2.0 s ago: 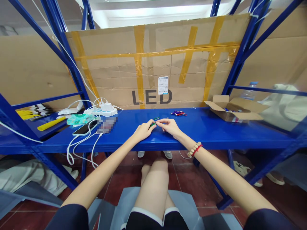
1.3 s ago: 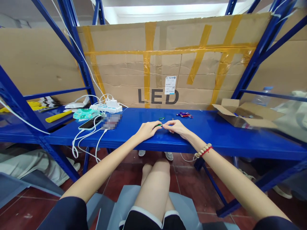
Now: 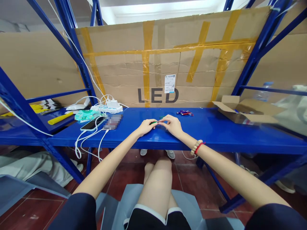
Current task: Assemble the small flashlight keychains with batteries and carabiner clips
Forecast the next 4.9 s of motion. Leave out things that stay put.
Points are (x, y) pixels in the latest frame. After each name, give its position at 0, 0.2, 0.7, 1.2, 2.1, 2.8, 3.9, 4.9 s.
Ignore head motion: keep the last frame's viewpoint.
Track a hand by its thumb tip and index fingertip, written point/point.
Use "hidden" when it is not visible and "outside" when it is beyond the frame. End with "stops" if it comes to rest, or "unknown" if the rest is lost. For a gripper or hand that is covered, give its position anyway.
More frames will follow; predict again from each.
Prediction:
right hand: (158, 122)/(158, 122) (158, 123)/(159, 124) (158, 124)/(161, 125) (160, 124)/(162, 125) (161, 122)/(163, 128) (160, 121)/(163, 129) (161, 120)/(161, 121) (160, 123)/(162, 124)

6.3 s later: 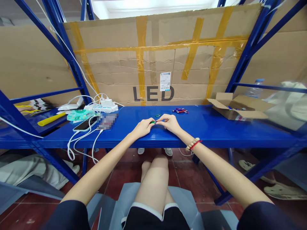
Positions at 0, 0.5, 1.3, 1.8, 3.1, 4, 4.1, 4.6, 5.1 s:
small green flashlight keychain: (153, 122) (152, 124) (152, 122) (151, 120) (152, 120) (153, 121) (154, 120) (161, 109) (160, 111)
left hand: (154, 123)/(156, 124) (155, 125)/(155, 126) (154, 123)/(156, 122) (153, 121)/(155, 120) (154, 122)/(156, 121) (154, 122)/(157, 122) (155, 120)/(158, 121) (162, 110)/(163, 111) (161, 111)/(162, 113)
right hand: (155, 122)/(157, 122) (155, 123)/(157, 124) (155, 122)/(157, 124) (154, 121)/(156, 119) (156, 119)/(156, 120) (156, 120)/(157, 121) (157, 118)/(157, 120) (163, 107)/(163, 109) (163, 109)/(162, 111)

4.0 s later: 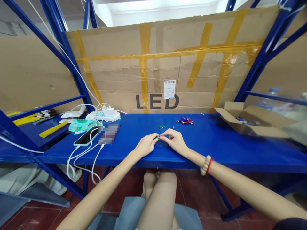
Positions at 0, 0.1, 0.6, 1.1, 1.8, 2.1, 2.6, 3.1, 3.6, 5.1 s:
small green flashlight keychain: (157, 137) (158, 136) (165, 122) (164, 125) (161, 138) (161, 138) (160, 139) (159, 139) (160, 138) (156, 138)
left hand: (158, 139)/(161, 138) (159, 137)/(163, 137) (166, 122)/(168, 124) (166, 125)/(167, 126) (163, 139)/(165, 139) (163, 140)/(165, 141) (161, 140)/(162, 141) stops
right hand: (160, 137)/(161, 137) (161, 135)/(162, 136) (168, 120)/(167, 122) (168, 122)/(167, 124) (163, 137)/(164, 138) (163, 140)/(165, 139) (161, 141)/(164, 142) (160, 136)/(164, 145) (160, 135)/(163, 145) (159, 140)/(161, 138)

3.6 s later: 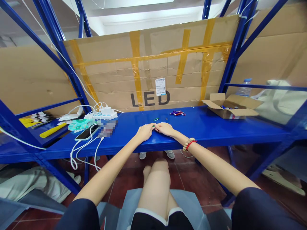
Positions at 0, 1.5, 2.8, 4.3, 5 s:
right hand: (154, 124)/(157, 132) (153, 126)/(155, 126) (154, 127)/(156, 129) (154, 125)/(154, 124) (154, 125)/(154, 124)

